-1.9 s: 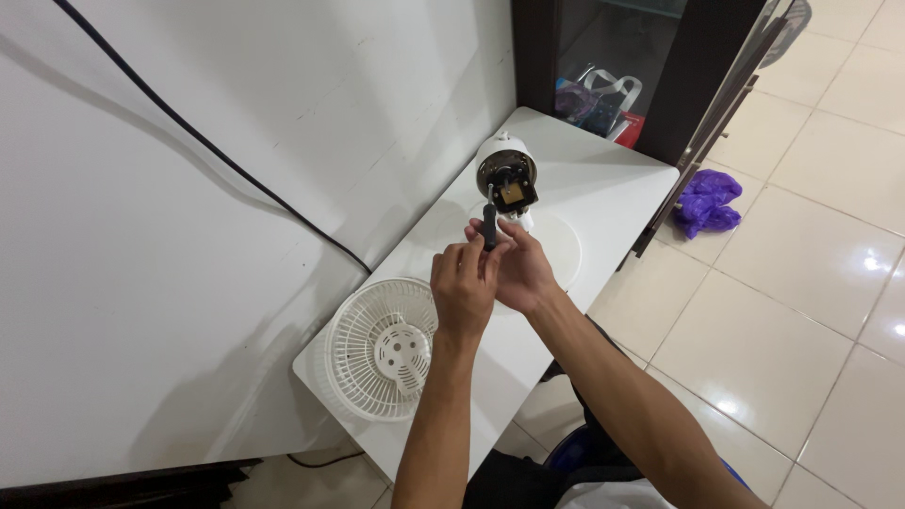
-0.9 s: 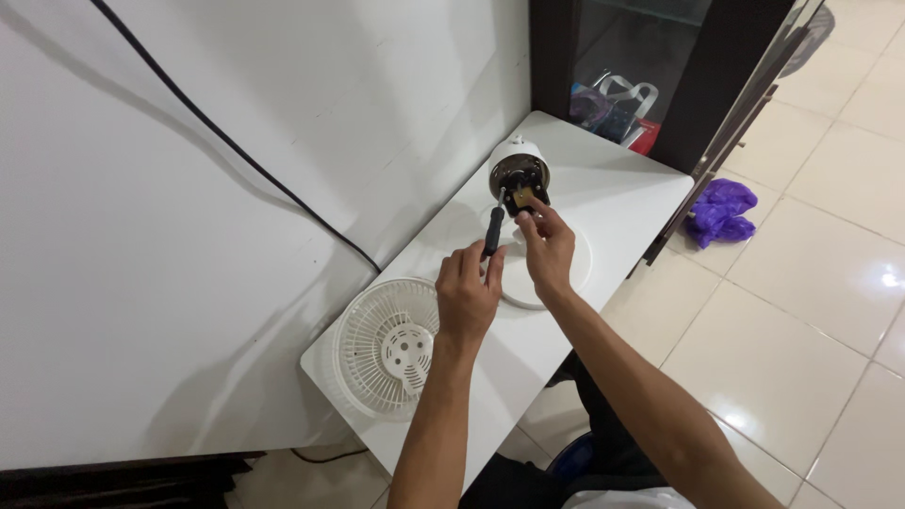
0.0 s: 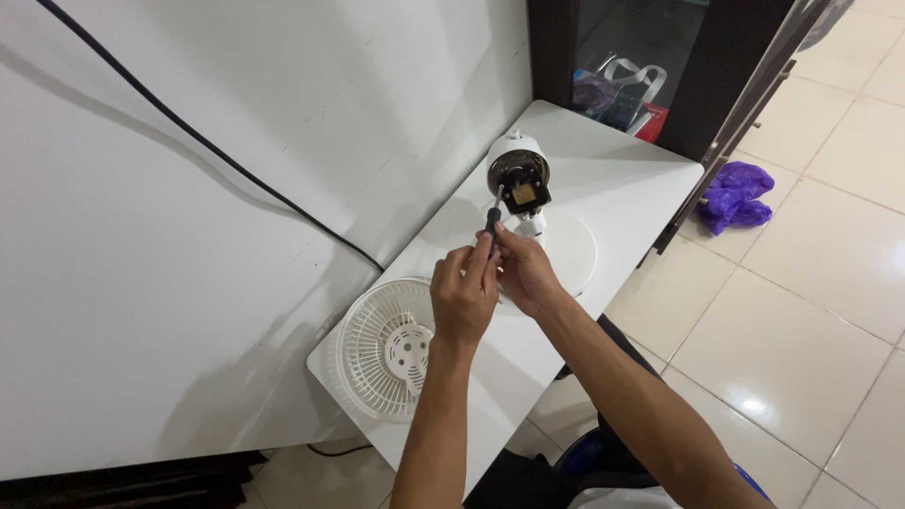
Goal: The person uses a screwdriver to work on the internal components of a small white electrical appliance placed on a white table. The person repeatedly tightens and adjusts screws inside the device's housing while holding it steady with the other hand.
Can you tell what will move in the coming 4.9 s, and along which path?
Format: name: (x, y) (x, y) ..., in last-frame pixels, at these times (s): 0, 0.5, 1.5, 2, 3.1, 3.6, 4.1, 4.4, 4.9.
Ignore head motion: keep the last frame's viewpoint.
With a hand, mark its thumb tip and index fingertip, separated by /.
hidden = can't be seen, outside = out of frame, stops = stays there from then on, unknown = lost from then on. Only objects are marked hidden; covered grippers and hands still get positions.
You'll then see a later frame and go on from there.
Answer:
right hand: (502, 224)/(483, 239) (521, 210)/(531, 187) (520, 203)/(521, 188) (505, 237)/(491, 236) (505, 225)/(485, 232) (506, 229)/(486, 230) (506, 219)/(490, 229) stops

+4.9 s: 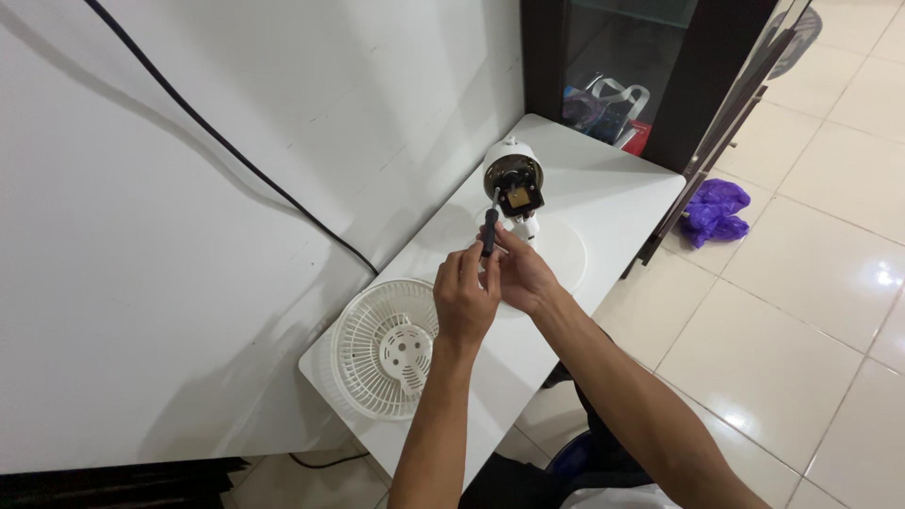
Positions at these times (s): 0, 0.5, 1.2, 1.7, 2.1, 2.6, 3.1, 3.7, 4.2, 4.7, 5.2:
left hand: (495, 254)/(481, 242) (502, 256)/(481, 238) (499, 255)/(479, 233) (498, 253)/(483, 244) (498, 256)/(482, 235) (504, 248)/(482, 252) (506, 246)/(482, 255) (506, 250)/(493, 232) (515, 243)/(491, 247) (507, 243)/(493, 235) (504, 235)/(487, 215)

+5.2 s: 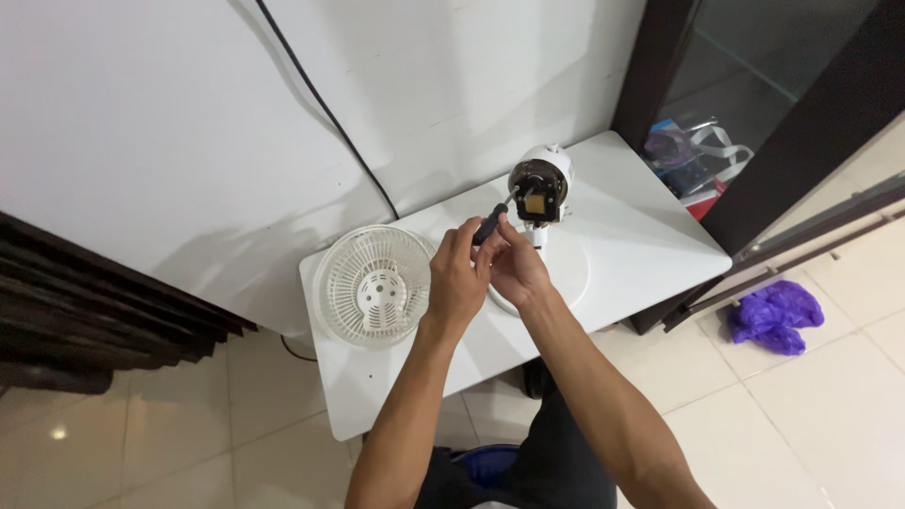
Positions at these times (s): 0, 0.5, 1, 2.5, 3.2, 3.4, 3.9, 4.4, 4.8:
black-handled screwdriver: (495, 216) (490, 210) (490, 210) (497, 209) (490, 205) (490, 204) (486, 196) (488, 196) (486, 207)
left hand: (488, 242)/(480, 216) (482, 229)/(473, 217) (486, 225)/(473, 208) stops
right hand: (506, 217)/(489, 229) (498, 212)/(481, 210) (497, 215)/(489, 223) (520, 233)/(569, 191) (511, 230)/(549, 185) (512, 229)/(546, 183) (510, 222)/(540, 175) (507, 227)/(551, 184) (499, 225)/(480, 225)

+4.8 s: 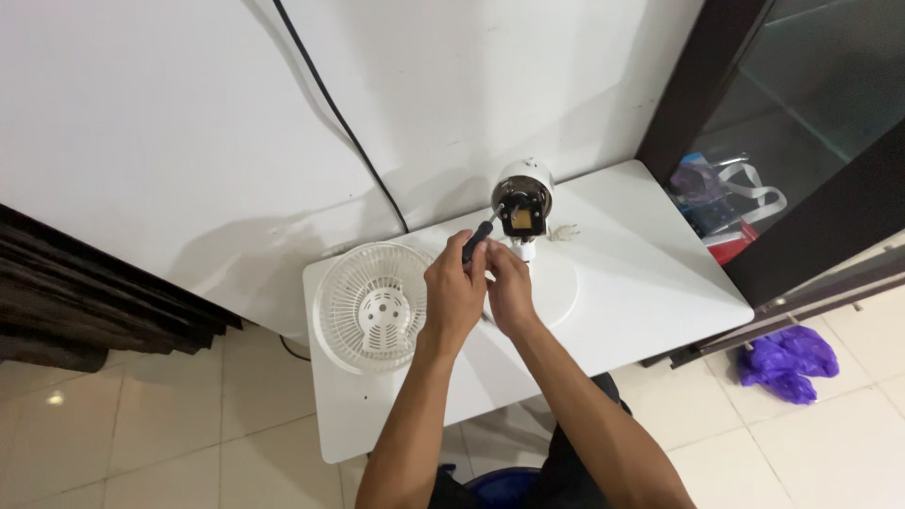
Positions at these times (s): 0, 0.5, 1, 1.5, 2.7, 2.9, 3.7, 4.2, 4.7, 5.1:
black-handled screwdriver: (482, 230) (472, 233) (473, 242) (514, 287) (630, 296) (638, 285) (647, 276) (643, 275) (631, 275) (631, 275)
left hand: (482, 246)/(472, 233) (474, 255)/(463, 236) (478, 261)/(463, 261) (478, 312)/(468, 305) (627, 286)/(620, 288) (632, 275)/(626, 280) (642, 268)/(633, 271) (619, 285)/(618, 286) (515, 270)/(514, 269) (487, 231)/(481, 218)
right hand: (495, 248)/(477, 246) (485, 232)/(470, 229) (482, 232)/(467, 231) (513, 282)/(503, 277) (633, 313)/(640, 296) (641, 303)/(647, 284) (654, 293)/(656, 279) (647, 291)/(663, 275) (566, 255)/(567, 244) (513, 246)/(515, 224)

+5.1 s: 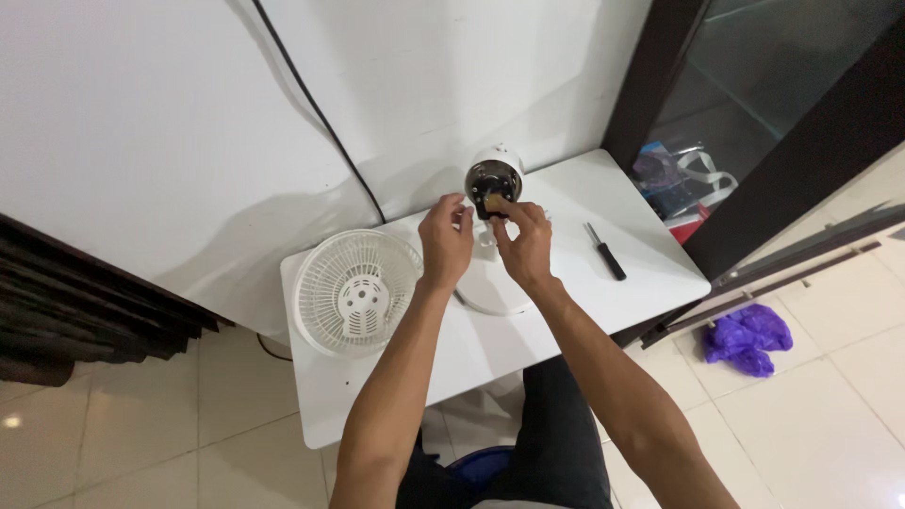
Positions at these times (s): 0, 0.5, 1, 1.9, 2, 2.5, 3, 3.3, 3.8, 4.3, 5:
long metal screw: hidden hidden hidden (481, 196) (479, 195) (477, 225) (486, 288) (505, 309) (557, 302) (576, 269) (563, 254)
left hand: (469, 209)/(463, 197) (480, 194)/(473, 184) (480, 190)/(478, 184) (479, 195)/(475, 187) (480, 195)/(475, 188) (466, 219)/(461, 216) (477, 284)/(477, 277) (502, 301)/(498, 297) (558, 299)/(554, 295) (555, 267)/(573, 261) (545, 255)/(556, 245)
right hand: (494, 223)/(496, 202) (492, 218)/(497, 192) (491, 218)/(496, 196) (491, 222)/(494, 202) (490, 223)/(494, 203) (489, 239)/(495, 220) (496, 294)/(494, 283) (513, 315)/(514, 309) (564, 312)/(567, 303) (582, 276)/(584, 273) (571, 263)/(571, 261)

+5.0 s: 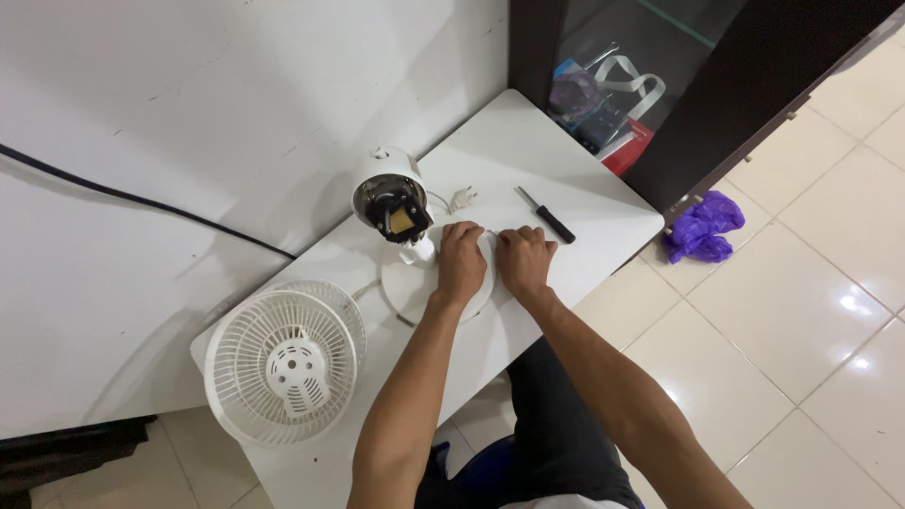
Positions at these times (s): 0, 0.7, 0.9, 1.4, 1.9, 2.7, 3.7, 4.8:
black-handled screwdriver: (546, 215) (546, 215) (544, 213) (543, 218) (478, 263) (378, 306) (387, 272) (382, 245)
left hand: (473, 247)/(481, 231) (471, 245)/(478, 231) (472, 255)/(480, 240) (461, 293)/(466, 279) (457, 307)/(453, 295) (391, 327)/(387, 318) (399, 314)/(377, 286) (394, 279)/(376, 248)
right hand: (504, 241)/(503, 238) (510, 239)/(514, 231) (548, 231)/(558, 213) (552, 240)/(560, 228) (500, 286)/(490, 290) (450, 291)/(445, 282) (400, 271)/(391, 287) (389, 233)/(394, 178)

